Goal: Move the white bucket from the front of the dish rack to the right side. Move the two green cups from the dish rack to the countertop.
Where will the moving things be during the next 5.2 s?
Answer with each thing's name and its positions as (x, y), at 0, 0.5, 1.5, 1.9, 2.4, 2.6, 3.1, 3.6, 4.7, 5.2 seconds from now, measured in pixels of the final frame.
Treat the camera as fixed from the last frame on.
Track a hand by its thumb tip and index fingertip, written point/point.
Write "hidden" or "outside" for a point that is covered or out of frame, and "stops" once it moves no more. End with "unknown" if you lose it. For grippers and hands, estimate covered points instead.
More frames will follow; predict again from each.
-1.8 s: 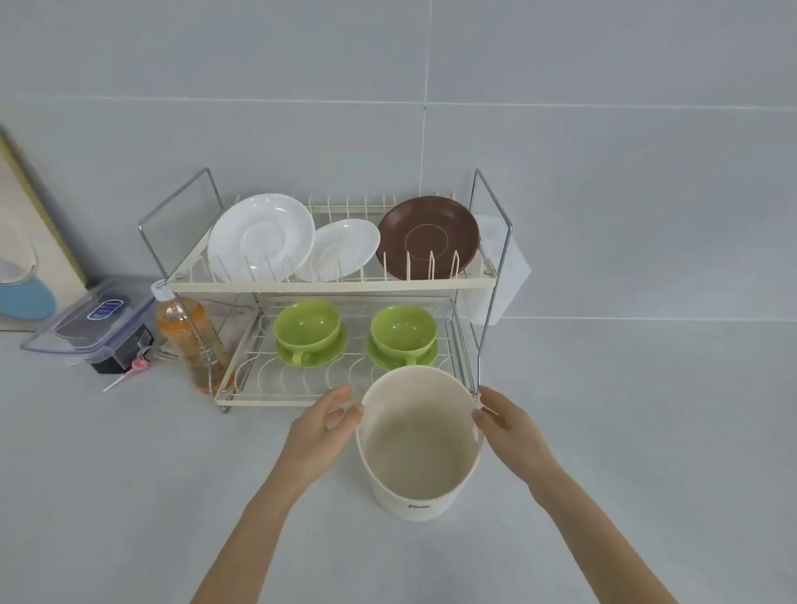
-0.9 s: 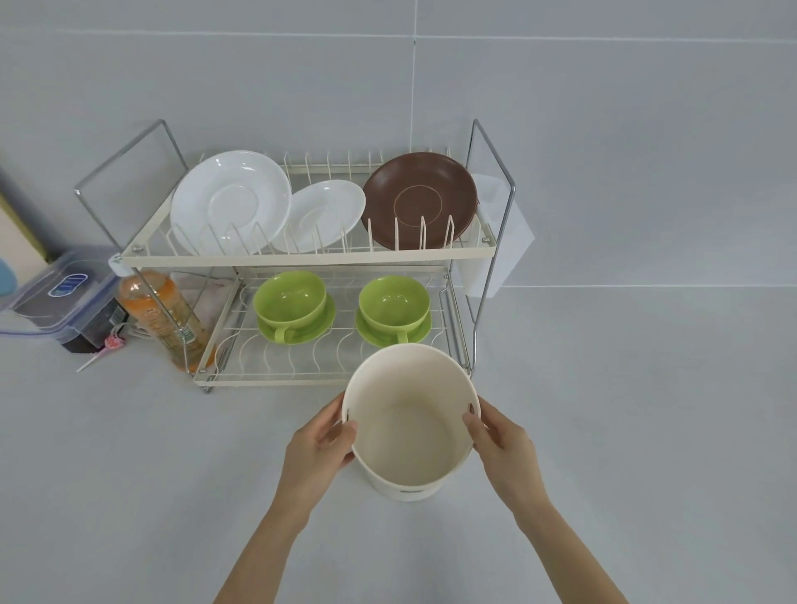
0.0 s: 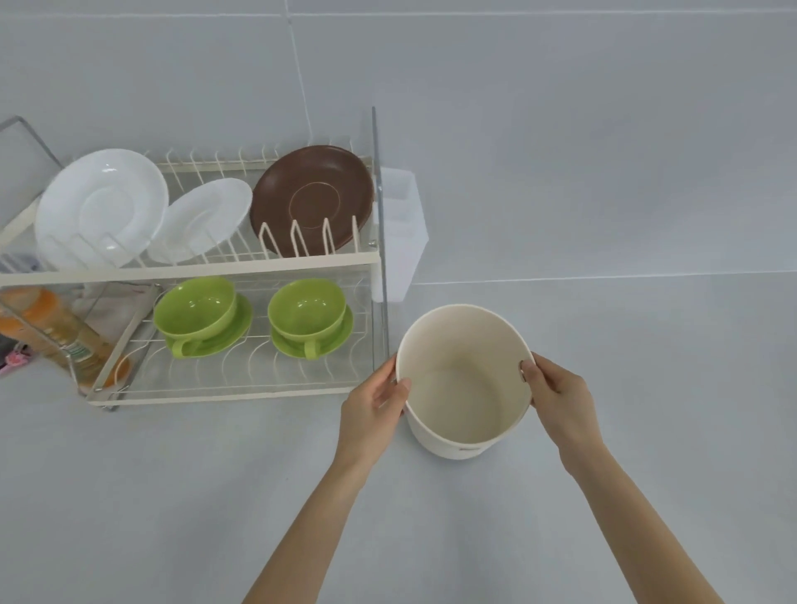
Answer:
white bucket: (464, 380) (474, 344) (466, 352) stops
green cup: (306, 313) (306, 313) (306, 313) (306, 313) (308, 316) (301, 325) (293, 415) (309, 447) (301, 447) (301, 447)
green saucer: (310, 345) (310, 345) (310, 345) (310, 345) (307, 351) (300, 366) (291, 468) (305, 499) (304, 487) (304, 487)
green saucer: (212, 339) (212, 339) (212, 339) (212, 339) (212, 339) (212, 339) (212, 339) (212, 339) (212, 339) (200, 358)
left hand: (407, 382)/(411, 348) (429, 347)/(423, 319) (299, 368)/(288, 332) (266, 325)/(253, 313) (275, 320)/(275, 325) (266, 336)/(276, 339) (244, 433)/(253, 418) (267, 461)/(274, 446) (152, 325)/(156, 329) (157, 331)/(170, 335)
right hand: (528, 361)/(507, 376) (530, 323)/(510, 314) (379, 362)/(374, 332) (326, 326)/(349, 314) (331, 324)/(338, 336) (321, 333)/(325, 348) (326, 438)/(330, 421) (341, 467)/(343, 457) (226, 321)/(232, 325) (221, 323)/(241, 324)

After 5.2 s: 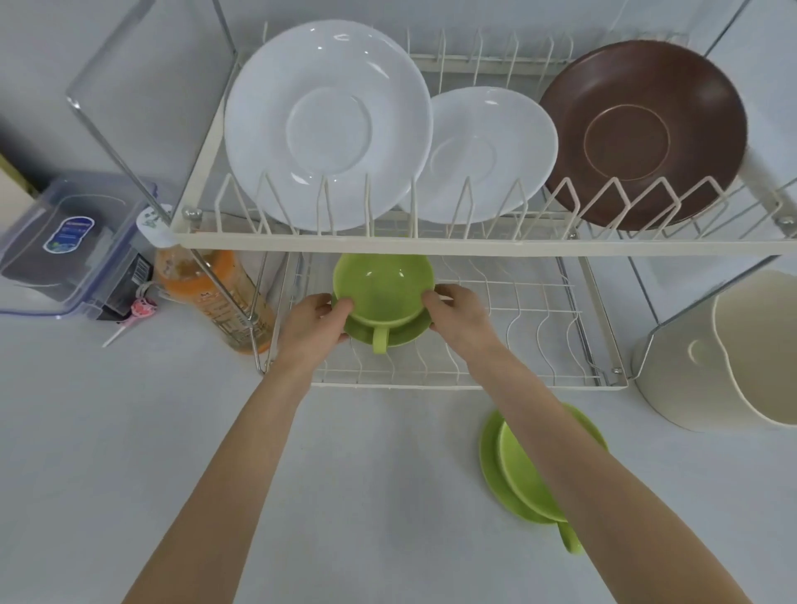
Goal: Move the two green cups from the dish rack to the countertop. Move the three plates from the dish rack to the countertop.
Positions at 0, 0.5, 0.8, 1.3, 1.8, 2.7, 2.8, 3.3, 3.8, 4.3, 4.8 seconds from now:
green cup: (382, 289) (386, 404) (393, 460) (389, 459) stops
green saucer: (386, 331) (388, 463) (392, 514) (389, 508) (415, 470) stops
large white plate: (329, 127) (329, 127) (329, 127) (329, 127) (329, 127) (329, 127) (329, 127) (328, 135) (345, 122) outside (291, 455)
small white plate: (479, 154) (479, 154) (479, 154) (479, 154) (479, 154) (479, 154) (479, 154) (474, 160) (502, 140) (659, 2) (566, 397)
left hand: (345, 297)/(352, 301) (340, 436)/(333, 408) (350, 488)/(342, 459) (357, 486)/(356, 477) (358, 456)/(331, 406) (402, 73)/outside (379, 54)/outside (293, 77)/(260, 33) outside outside (137, 424)/(146, 407)
right hand: (422, 291)/(424, 289) (439, 427)/(431, 433) (441, 482)/(434, 487) (434, 476)/(439, 474) (445, 472)/(454, 411) (647, 134)/(610, 87) (631, 106)/(595, 92) (545, 140)/(532, 154) (581, 122)/(568, 96) (784, 37)/outside (676, 401)/(674, 361)

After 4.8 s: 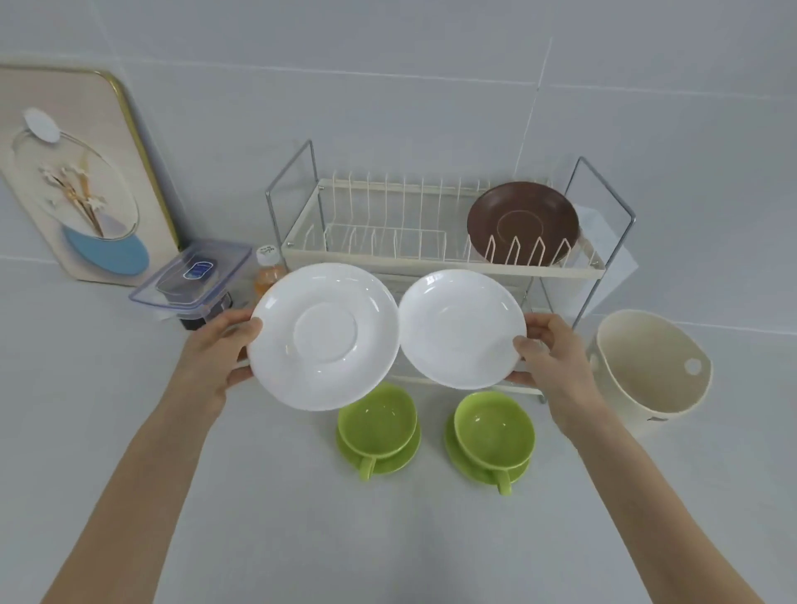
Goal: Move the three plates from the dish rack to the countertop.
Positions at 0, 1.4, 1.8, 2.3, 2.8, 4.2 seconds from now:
large white plate: (324, 335) (301, 518) stops
small white plate: (461, 329) (420, 522) stops
brown plate: (522, 227) (522, 227) (522, 227) (522, 227) (523, 224) (537, 373)
left hand: (258, 317)/(264, 310) (241, 525)/(243, 514) (263, 468)/(263, 444) (387, 245)/(394, 231) (469, 197)/(457, 193) (470, 337)/(484, 336)
right hand: (520, 337)/(516, 315) (468, 521)/(462, 500) (465, 505)/(464, 470) (532, 282)/(516, 258) (548, 201)/(556, 198) (611, 357)/(588, 325)

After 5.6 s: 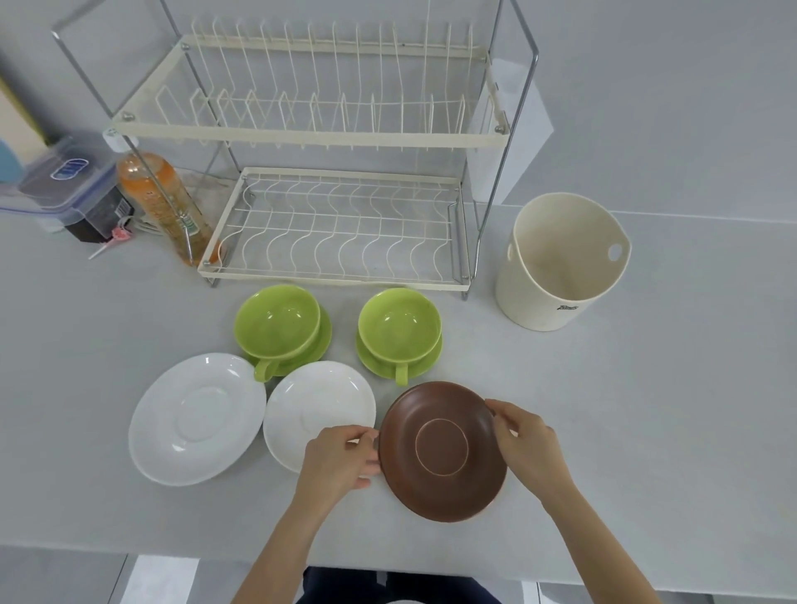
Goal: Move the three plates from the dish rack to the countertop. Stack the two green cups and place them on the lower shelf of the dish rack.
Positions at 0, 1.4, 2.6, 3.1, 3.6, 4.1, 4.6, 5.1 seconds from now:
green cup: (400, 326) (398, 324) (212, 298) (201, 308) (201, 311) (193, 309) (132, 261) (130, 305)
green cup: (278, 323) (276, 321) (135, 305) (122, 313) (117, 314) (114, 314) (139, 321) (144, 342)
left hand: (368, 429)/(381, 430) (261, 359)/(274, 374) (115, 342)/(132, 350) (112, 356)/(119, 367) (122, 352)/(135, 359) (120, 352)/(129, 363) (145, 352)/(149, 371) (144, 349)/(155, 365)
right hand: (503, 410)/(483, 392) (399, 364)/(386, 382) (232, 332)/(218, 350) (221, 339)/(203, 355) (214, 338)/(218, 357) (221, 327)/(210, 345) (161, 292)/(144, 310) (149, 331)/(125, 347)

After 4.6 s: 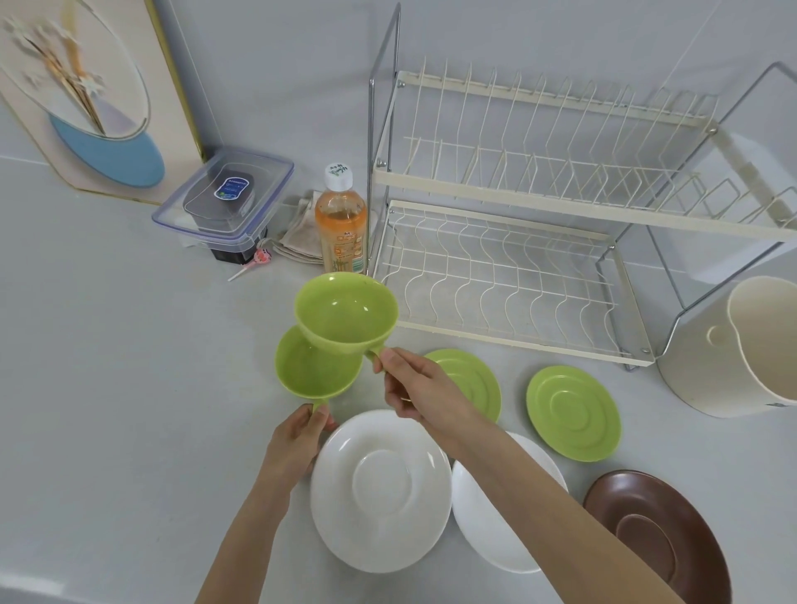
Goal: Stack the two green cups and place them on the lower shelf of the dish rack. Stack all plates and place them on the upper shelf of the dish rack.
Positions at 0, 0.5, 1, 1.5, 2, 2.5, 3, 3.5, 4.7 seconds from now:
green cup: (346, 313) (316, 352) (317, 353) (325, 353) (428, 291) (443, 235) stops
green cup: (315, 367) (319, 392) (319, 393) (324, 396) (423, 331) (439, 266) (436, 267) (437, 262) (436, 259)
left hand: (325, 405)/(334, 429) (327, 402)/(337, 422) (277, 376)/(271, 367) (292, 365)/(298, 360) (394, 291)/(385, 288) (419, 230)/(408, 240) (416, 231)/(408, 238) (423, 238)/(403, 239) (351, 426)/(352, 416)
right hand: (380, 353)/(377, 376) (344, 388)/(329, 407) (371, 341)/(362, 343) (368, 345)/(361, 359) (468, 288)/(457, 286) (480, 230)/(468, 232) (477, 226)/(465, 230) (476, 240)/(474, 242) (521, 443)/(499, 429)

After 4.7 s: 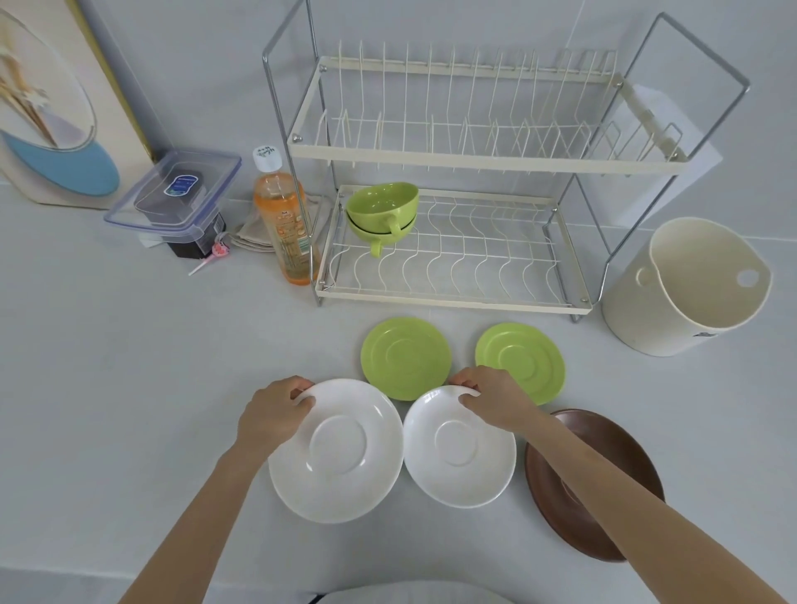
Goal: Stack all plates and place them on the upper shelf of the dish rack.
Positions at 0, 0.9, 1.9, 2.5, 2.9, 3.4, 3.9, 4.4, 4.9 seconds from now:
large white plate: (336, 448) (375, 418) (496, 450) (574, 477) (589, 502) (596, 492) (568, 489) (486, 463) (486, 463)
small white plate: (458, 445) (464, 447) (647, 397) (629, 417) (624, 450) (592, 482) (566, 480) (484, 455) (479, 449)
left hand: (307, 393)/(310, 386) (324, 404)/(328, 403) (448, 425)/(453, 422) (533, 452)/(529, 445) (548, 458)/(533, 445) (547, 455)/(537, 447) (516, 460)/(508, 446) (436, 449)/(427, 439) (432, 448)/(424, 438)
right hand: (467, 393)/(449, 385) (474, 394)/(451, 385) (696, 372)/(683, 346) (682, 402)/(659, 378) (677, 430)/(655, 409) (636, 444)/(620, 421) (614, 445)/(607, 436) (532, 416)/(528, 395) (552, 370)/(564, 362)

